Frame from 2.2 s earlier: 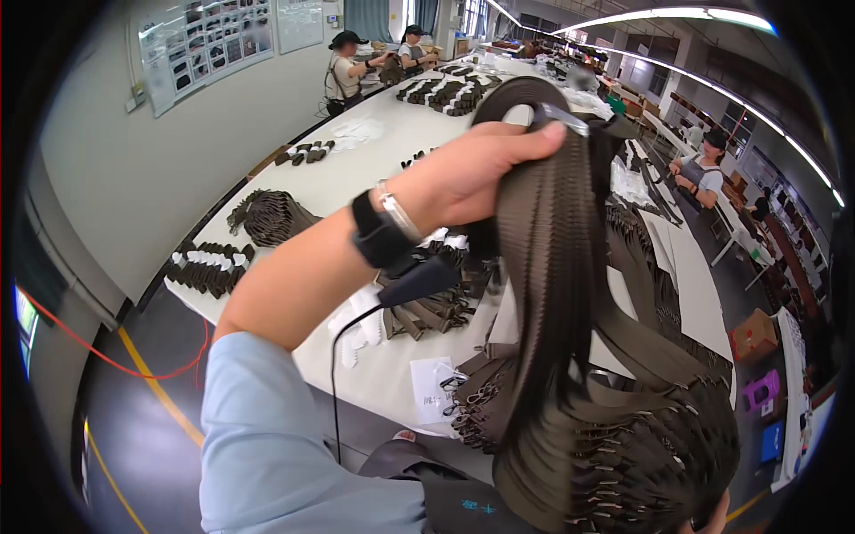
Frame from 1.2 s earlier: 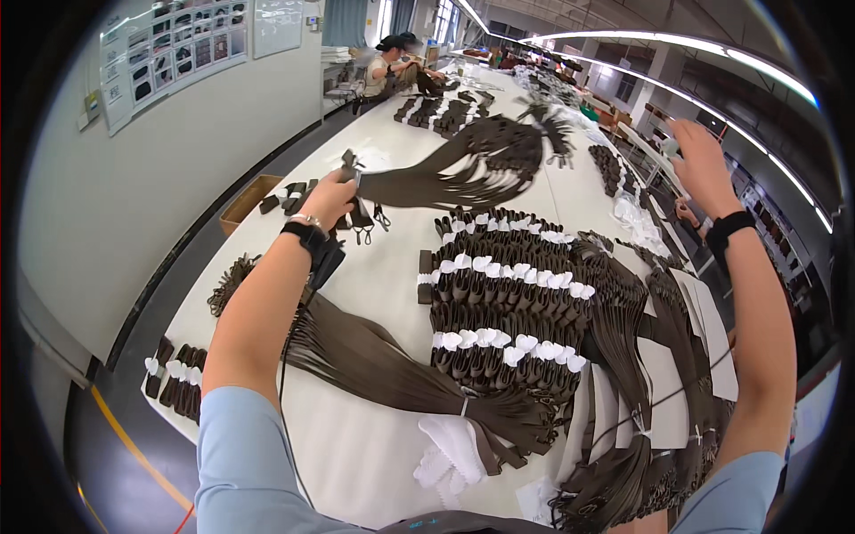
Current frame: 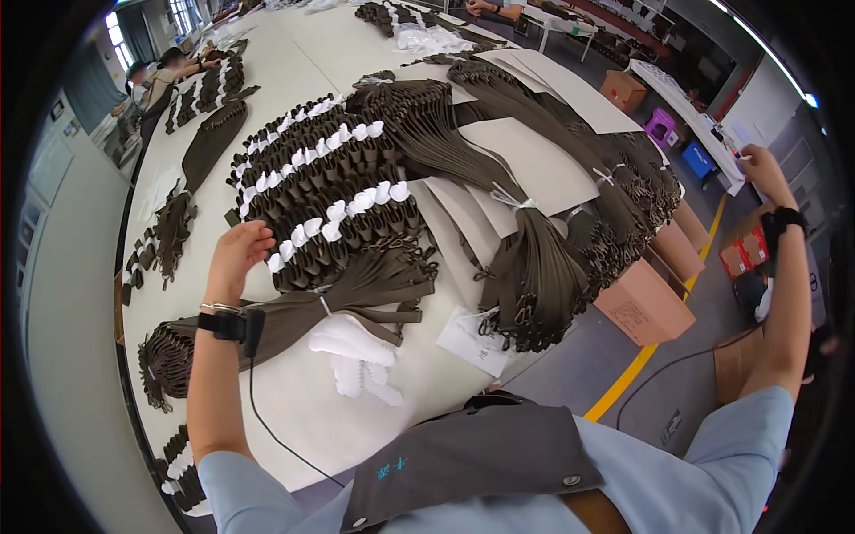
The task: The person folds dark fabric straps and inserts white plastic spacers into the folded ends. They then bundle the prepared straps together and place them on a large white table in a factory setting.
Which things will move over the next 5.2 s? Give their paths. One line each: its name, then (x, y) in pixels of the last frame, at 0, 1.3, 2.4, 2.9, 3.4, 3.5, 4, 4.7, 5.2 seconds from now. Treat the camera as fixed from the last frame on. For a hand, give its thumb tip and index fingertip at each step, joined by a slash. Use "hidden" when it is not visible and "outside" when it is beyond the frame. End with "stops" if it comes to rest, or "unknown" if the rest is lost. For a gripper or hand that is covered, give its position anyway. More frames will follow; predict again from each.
dark strap bundle with clips: (468, 167) (505, 144) (616, 151) (633, 198) (646, 248) (629, 266) (571, 79) (527, 63) (527, 63)
left hand: (258, 226)/(267, 225) (454, 204)/(452, 206) (425, 129)/(441, 123) (438, 120)/(473, 113) (472, 116)/(505, 118) (495, 119)/(514, 125) outside (430, 112)/(413, 116) (455, 205)/(432, 216)
right hand: (741, 163)/(741, 157) (564, 175)/(557, 160) (801, 206)/(802, 167) unknown

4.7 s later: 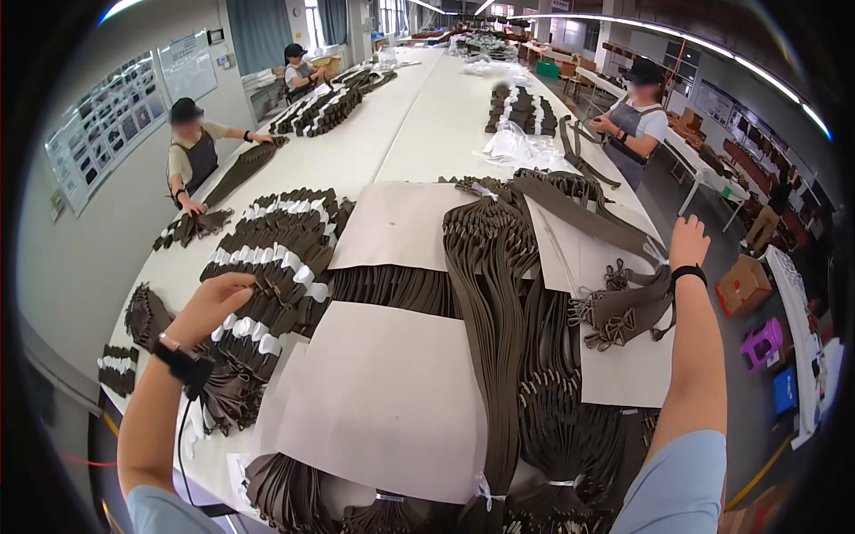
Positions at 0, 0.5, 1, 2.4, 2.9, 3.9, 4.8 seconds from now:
pale cardboard sheet: (387, 394) (387, 394) (387, 394) (397, 354) (373, 392) (381, 384) (381, 384)
left hand: (248, 293)/(251, 286) (204, 393)/(209, 385) (233, 462)/(237, 453) (219, 480)/(206, 457) (218, 483)/(203, 459) (155, 427)/(154, 415) (153, 427)/(158, 415)
right hand: (682, 232)/(683, 227) (688, 279)/(692, 267) (785, 395)/(790, 370) (432, 424)/(425, 436) (374, 439)/(376, 446) (247, 490)/(246, 466) (244, 501)/(268, 470)

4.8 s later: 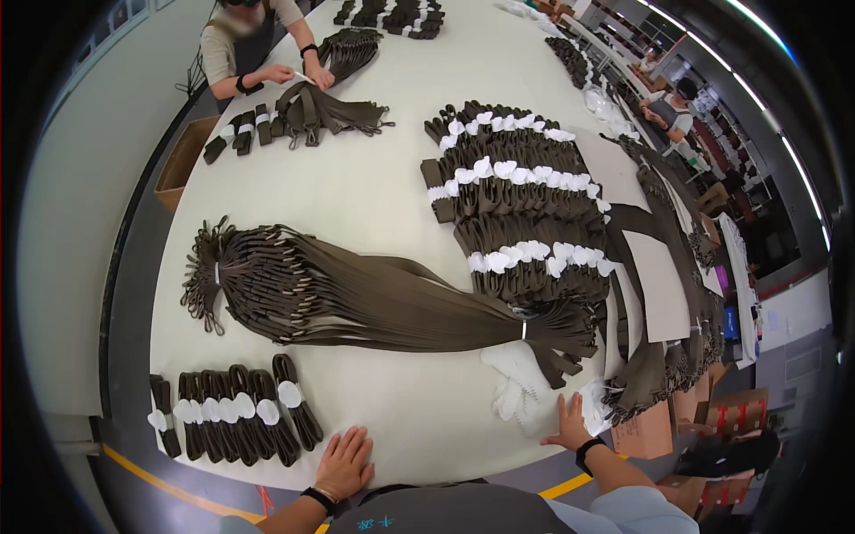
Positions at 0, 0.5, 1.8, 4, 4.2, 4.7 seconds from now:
clear plastic tie strip: (524, 328) (524, 328) (524, 328) (523, 317) (531, 319) (527, 309)
stack of white plastic spacers: (516, 371) (516, 371) (507, 361) (520, 393) stops
left hand: (371, 467)/(367, 444) (359, 455)/(358, 436) (372, 445)/(367, 430) (501, 264)/(501, 275) (510, 289)/(510, 281) (522, 343)/(517, 343)
right hand: (541, 447)/(563, 397) (540, 436)/(562, 385) (508, 364)/(526, 338) (535, 350)/(535, 344) (537, 347)/(536, 340) (538, 343)/(538, 338)

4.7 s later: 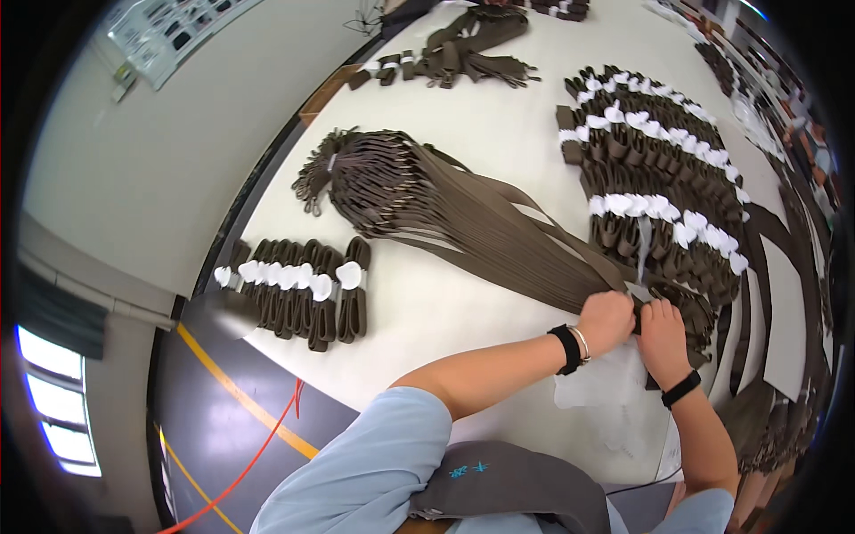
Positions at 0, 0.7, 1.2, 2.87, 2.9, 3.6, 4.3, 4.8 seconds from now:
long dark strap bundle with hooks: (488, 227) (488, 227) (488, 227) (422, 178) (420, 179) (455, 229) (416, 228) (403, 230)
clear plastic tie strip: (640, 274) (612, 313) (326, 329) hidden hidden hidden hidden hidden
clear plastic tie strip: (331, 162) (331, 162) hidden hidden hidden (405, 69) (332, 102) (346, 96)
left hand: (626, 317)/(620, 317) (598, 341)/(605, 347) (317, 301)/(338, 308) (293, 200)/(307, 198) (291, 200)/(305, 197) (369, 125)/(378, 124) (345, 83)/(347, 98) (279, 79)/(271, 77)
right hand: (645, 325)/(646, 318) (639, 324)/(644, 290) (634, 314)/(650, 279) (343, 173)/(349, 153) (342, 170)/(349, 148) (448, 67)/(424, 72) (393, 99)/(394, 86) (384, 101)/(385, 87)

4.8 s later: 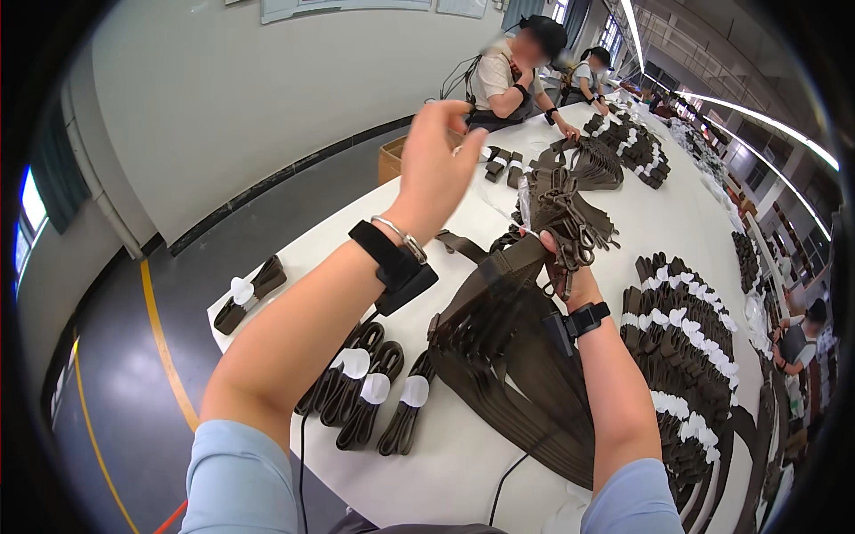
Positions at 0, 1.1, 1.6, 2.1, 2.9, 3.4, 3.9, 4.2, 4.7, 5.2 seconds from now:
long dark strap bundle with hooks: (514, 380) (514, 377) (539, 362) stops
clear plastic tie strip: (524, 210) (537, 246) (387, 174) (481, 263) (728, 476) (727, 472) (699, 478) (662, 498) (626, 511) (637, 490)
left hand: (484, 142)/(472, 129) (526, 257)/(494, 262) (368, 170)/(353, 214) (430, 202)/(437, 132) (660, 499)/(745, 438) (668, 501)/(673, 489) (647, 489)/(643, 488) (633, 513)/(611, 525) (623, 494)/(634, 485) (618, 520)/(633, 520)
right hand: (544, 234)/(543, 215) (530, 220)/(539, 206) (457, 249)/(463, 217) (538, 357)/(531, 391) (746, 497)/(716, 512) (769, 466)/(766, 448) (756, 465)/(749, 456) (690, 476)/(688, 460) (630, 527)/(621, 522) (632, 511)/(631, 503)

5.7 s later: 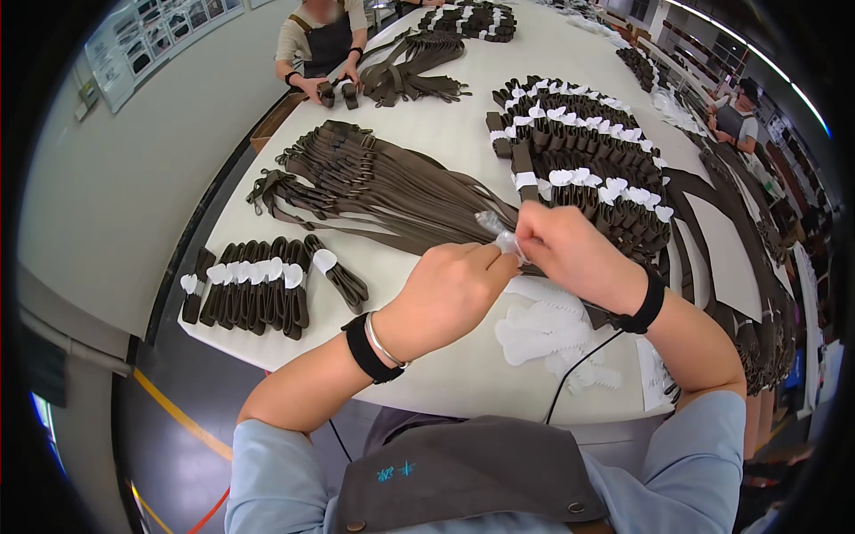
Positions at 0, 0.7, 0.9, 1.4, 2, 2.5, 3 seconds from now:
clear plastic tie strip: (504, 239) (496, 277) (501, 241) (491, 262) (460, 324) (306, 107) hidden
left hand: (504, 274)/(495, 274) (492, 262)/(487, 262) (501, 283)/(499, 286) (484, 258)/(494, 257) (446, 308)/(454, 311) (296, 131)/(298, 142) (306, 158)/(306, 158)
right hand: (517, 244)/(520, 244) (516, 268)/(516, 267) (516, 253)/(514, 251) (505, 262)/(500, 255) (518, 313)/(506, 276) (565, 267)/(559, 256) (551, 272)/(544, 264)

